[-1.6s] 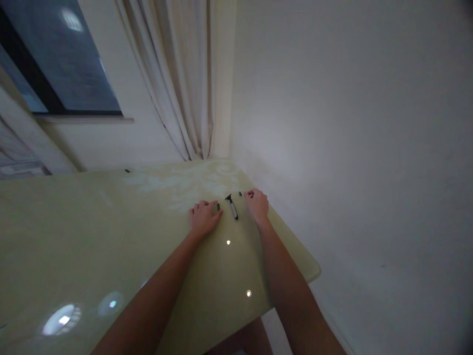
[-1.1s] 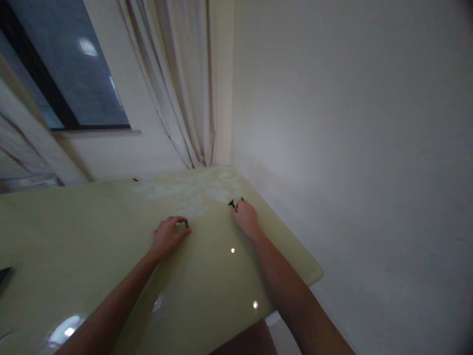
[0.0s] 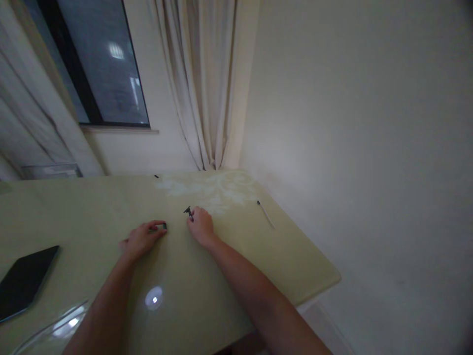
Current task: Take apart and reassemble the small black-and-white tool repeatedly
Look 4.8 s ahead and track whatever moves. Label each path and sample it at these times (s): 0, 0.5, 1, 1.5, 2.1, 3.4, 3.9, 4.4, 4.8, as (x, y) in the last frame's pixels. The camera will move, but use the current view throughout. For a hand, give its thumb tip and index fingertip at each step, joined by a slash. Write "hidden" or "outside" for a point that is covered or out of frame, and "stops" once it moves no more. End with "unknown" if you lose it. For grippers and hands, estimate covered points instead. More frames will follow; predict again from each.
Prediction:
black-and-silver razor handle: (191, 216) (184, 224) (184, 224) (187, 224) (184, 223) (210, 222) (200, 232) (201, 235) (224, 217)
small razor blade cartridge: (187, 210) (180, 212) (180, 212) (184, 213) (181, 214) (208, 207) (191, 227) (194, 235) (202, 229)
white toothbrush with dark bristles: (265, 214) (265, 214) (257, 213) (230, 211) (201, 213) (202, 220) stops
left hand: (165, 228)/(164, 224) (167, 227)/(167, 223) (186, 229)/(179, 238) (189, 231)/(183, 240) (189, 231)/(181, 240) (210, 239)/(201, 248) (196, 232)/(195, 221) (199, 243)/(199, 229) (210, 235)/(205, 224)
right hand: (190, 218)/(192, 215) (219, 207)/(221, 205) (257, 209)/(258, 206) (228, 214)/(228, 213) (203, 219)/(201, 213) (208, 219)/(205, 226) (200, 238)/(199, 239) (202, 236)/(202, 248) (223, 205)/(216, 220)

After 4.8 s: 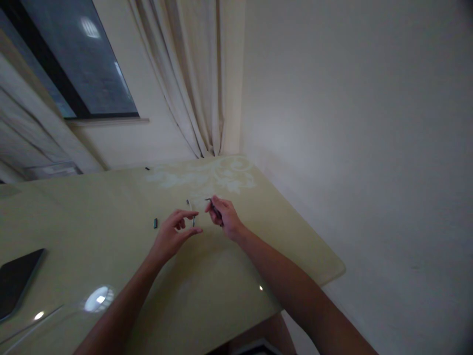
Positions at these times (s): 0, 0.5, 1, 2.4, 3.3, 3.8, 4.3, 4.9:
black-and-silver razor handle: (214, 209) (252, 193) (234, 199) (212, 216) (214, 215) (206, 220) (205, 222) (203, 224)
small razor blade cartridge: (156, 223) (156, 223) (156, 223) hidden (193, 219) (190, 220) (190, 223) (189, 225)
small razor blade cartridge: (194, 222) (230, 207) hidden (231, 207) stops
left hand: (202, 227)/(199, 215) (235, 213)/(229, 203) (160, 225)/(153, 216) (191, 220)/(198, 231) (194, 226)/(199, 217) (192, 229)/(193, 214) (194, 230)/(194, 215) (194, 233)/(194, 217)
right hand: (213, 196)/(208, 211) (255, 178)/(248, 188) (233, 184)/(228, 198) (198, 228)/(203, 224) (207, 223)/(207, 217) (202, 226)/(207, 222) (200, 230)/(205, 228) (199, 232)/(203, 230)

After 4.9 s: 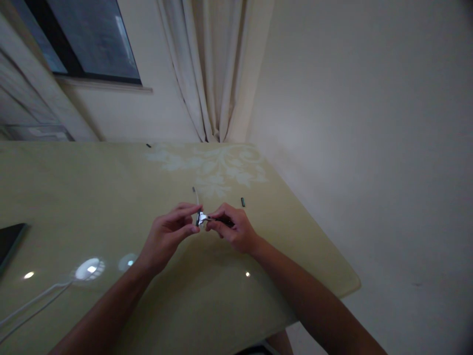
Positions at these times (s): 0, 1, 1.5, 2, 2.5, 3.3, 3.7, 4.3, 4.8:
black-and-silver razor handle: (217, 221) (218, 219) (249, 188) (258, 204) stops
small razor blade cartridge: (198, 219) (200, 218) (235, 181) (251, 191) stops
small razor blade cartridge: (243, 202) (243, 202) (243, 202) (243, 202) (234, 206) (221, 211) (204, 219) (212, 224) (215, 231)
white toothbrush with dark bristles: (197, 201) (197, 201) (197, 201) (196, 207) (212, 194) (251, 181) (218, 204) (220, 202) (217, 206)
left hand: (201, 226)/(201, 208) (203, 225)/(201, 208) (202, 217)/(197, 215) (201, 221)/(193, 232) (204, 214)/(198, 227) (222, 214)/(218, 206) (205, 225)/(199, 213) (210, 231)/(207, 224) (213, 235)/(214, 217)
right hand: (207, 226)/(209, 223) (208, 223)/(213, 222) (239, 187)/(241, 191) (250, 194)/(256, 198) (231, 186)/(229, 201) (238, 181)/(240, 195) (205, 216)/(205, 222) (211, 220)/(215, 222) (208, 226)/(210, 227)

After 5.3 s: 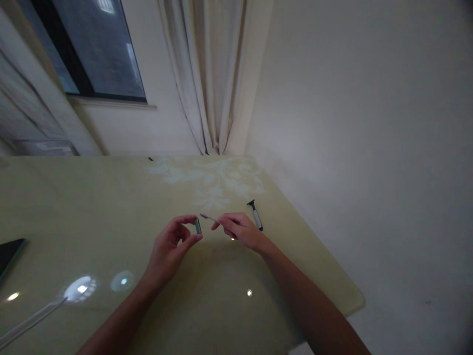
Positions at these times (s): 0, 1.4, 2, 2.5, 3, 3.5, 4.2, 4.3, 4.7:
small razor blade cartridge: (198, 226) (198, 226) (197, 227) (198, 230) (198, 226) (198, 230) (192, 223) (193, 224) (211, 219)
white toothbrush with dark bristles: (214, 221) (209, 236) (210, 232) (212, 226) (209, 235) (211, 229) (214, 225) (234, 201) (262, 197)
left hand: (200, 233)/(194, 219) (199, 233)/(196, 216) (200, 233)/(195, 216) (200, 234)/(195, 215) (200, 235)/(195, 216) (200, 233)/(194, 215) (195, 229)/(191, 213) (195, 228)/(194, 215) (235, 215)/(231, 207)
right hand: (219, 218)/(213, 230) (216, 230)/(208, 242) (216, 229)/(208, 241) (217, 226)/(208, 238) (216, 231)/(208, 244) (216, 228)/(207, 240) (221, 221)/(212, 231) (233, 204)/(225, 209) (262, 197)/(260, 204)

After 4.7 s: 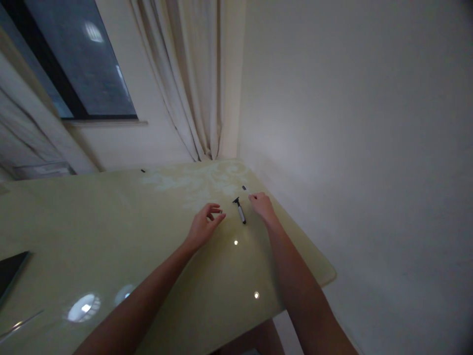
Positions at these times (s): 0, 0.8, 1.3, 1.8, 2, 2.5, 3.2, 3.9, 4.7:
black-and-silver razor handle: (241, 212) (241, 212) (241, 212) (240, 213) (241, 209) (200, 217) (189, 219) stops
small razor blade cartridge: (236, 200) (236, 200) (236, 200) (235, 201) (235, 200) (195, 205) (185, 207) stops
small razor blade cartridge: (200, 219) (225, 212) (225, 211) (219, 214) (179, 219) (176, 221) (178, 221) (172, 224) (168, 222)
white toothbrush with dark bristles: (249, 195) (254, 210) (254, 212) (256, 211) (257, 211) (259, 210) (257, 205) (204, 212) (194, 208)
left hand: (223, 214)/(220, 207) (226, 216)/(225, 205) (227, 214)/(223, 203) (220, 218)/(218, 213) (183, 222)/(181, 219) (174, 225)/(173, 220) (177, 223)/(177, 218) (172, 227)/(171, 221) (166, 225)/(168, 219)
right hand: (250, 196)/(249, 202) (255, 207)/(253, 203) (252, 203)/(253, 199) (238, 199)/(240, 196) (237, 205)/(238, 198) (202, 213)/(202, 204) (260, 207)/(259, 202) (206, 216)/(205, 211) (183, 223)/(194, 218)

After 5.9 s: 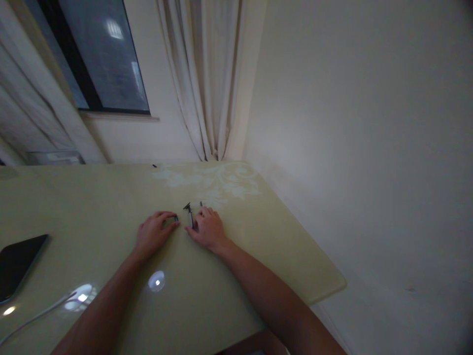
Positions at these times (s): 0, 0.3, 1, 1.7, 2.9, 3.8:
black-and-silver razor handle: (191, 217) (190, 218) (190, 218) (191, 218) (227, 206) (220, 240)
small razor blade cartridge: (187, 206) (186, 206) (186, 206) (187, 206) (211, 205) (205, 235)
white toothbrush with dark bristles: (202, 206) (205, 211) (203, 210) (203, 208) (215, 218) (187, 214)
left hand: (175, 220)/(174, 215) (175, 220)/(175, 216) (176, 221)/(176, 216) (176, 222)/(178, 217) (217, 245)/(221, 235) (207, 238)/(206, 227)
right hand: (186, 226)/(194, 225) (202, 220)/(201, 220) (198, 221)/(197, 217) (184, 235)/(187, 225) (237, 204)/(238, 205) (215, 231)/(213, 245)

